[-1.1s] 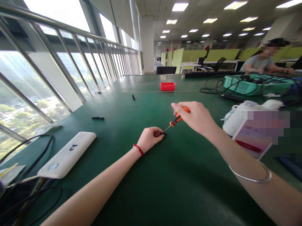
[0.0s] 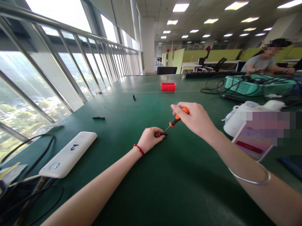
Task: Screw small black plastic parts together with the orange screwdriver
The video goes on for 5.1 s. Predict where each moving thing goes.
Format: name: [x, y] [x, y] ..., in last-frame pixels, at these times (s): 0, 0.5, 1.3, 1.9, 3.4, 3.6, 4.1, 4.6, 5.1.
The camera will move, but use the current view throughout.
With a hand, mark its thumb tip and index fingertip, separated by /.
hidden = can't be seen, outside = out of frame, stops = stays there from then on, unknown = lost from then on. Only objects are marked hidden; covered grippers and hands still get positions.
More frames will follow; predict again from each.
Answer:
right hand: [173, 110]/[175, 113] [174, 115]/[172, 110] [174, 114]/[173, 108] [174, 112]/[173, 109] [168, 114]/[171, 113] [170, 115]/[172, 110] [175, 110]/[180, 118] [174, 111]/[179, 118] [175, 106]/[178, 111]

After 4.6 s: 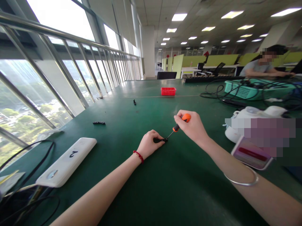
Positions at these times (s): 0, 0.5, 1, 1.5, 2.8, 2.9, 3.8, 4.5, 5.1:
right hand: [174, 117]/[179, 125] [175, 112]/[178, 117] [173, 113]/[174, 117] [173, 115]/[174, 116] [175, 116]/[175, 112] [174, 114]/[176, 115] [173, 117]/[175, 118] [172, 115]/[176, 119] [172, 115]/[177, 120]

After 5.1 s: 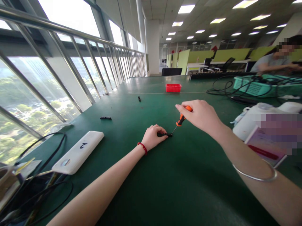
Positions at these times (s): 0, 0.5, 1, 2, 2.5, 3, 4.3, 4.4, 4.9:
orange and black screwdriver: [181, 121] [179, 120] [179, 120] [180, 120] [184, 134] [189, 139] [176, 149] [175, 149] [177, 148]
small black plastic assembly: [165, 134] [164, 135] [164, 135] [164, 134] [164, 142] [165, 143] [166, 150] [165, 150] [169, 151]
left hand: [167, 137]/[166, 135] [167, 137]/[166, 135] [167, 137]/[165, 135] [166, 137]/[165, 135] [167, 146]/[165, 143] [167, 147]/[165, 145] [170, 157]/[168, 153] [170, 157]/[167, 154] [169, 156]/[172, 154]
right hand: [179, 109]/[184, 115] [180, 111]/[180, 110] [178, 111]/[181, 116] [178, 110]/[182, 110] [185, 119]/[188, 121] [192, 129]/[195, 125] [172, 154]/[171, 150] stops

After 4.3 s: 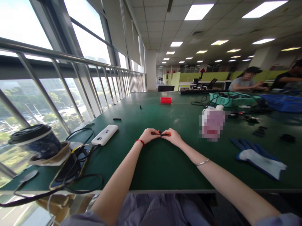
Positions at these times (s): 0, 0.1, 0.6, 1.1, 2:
orange and black screwdriver: [165, 134] [164, 134] [166, 134] [166, 135] [175, 128]
right hand: [162, 137]/[162, 135] [162, 137]/[162, 136] [163, 137]/[163, 135] [163, 137]/[163, 136] [177, 122]/[179, 126]

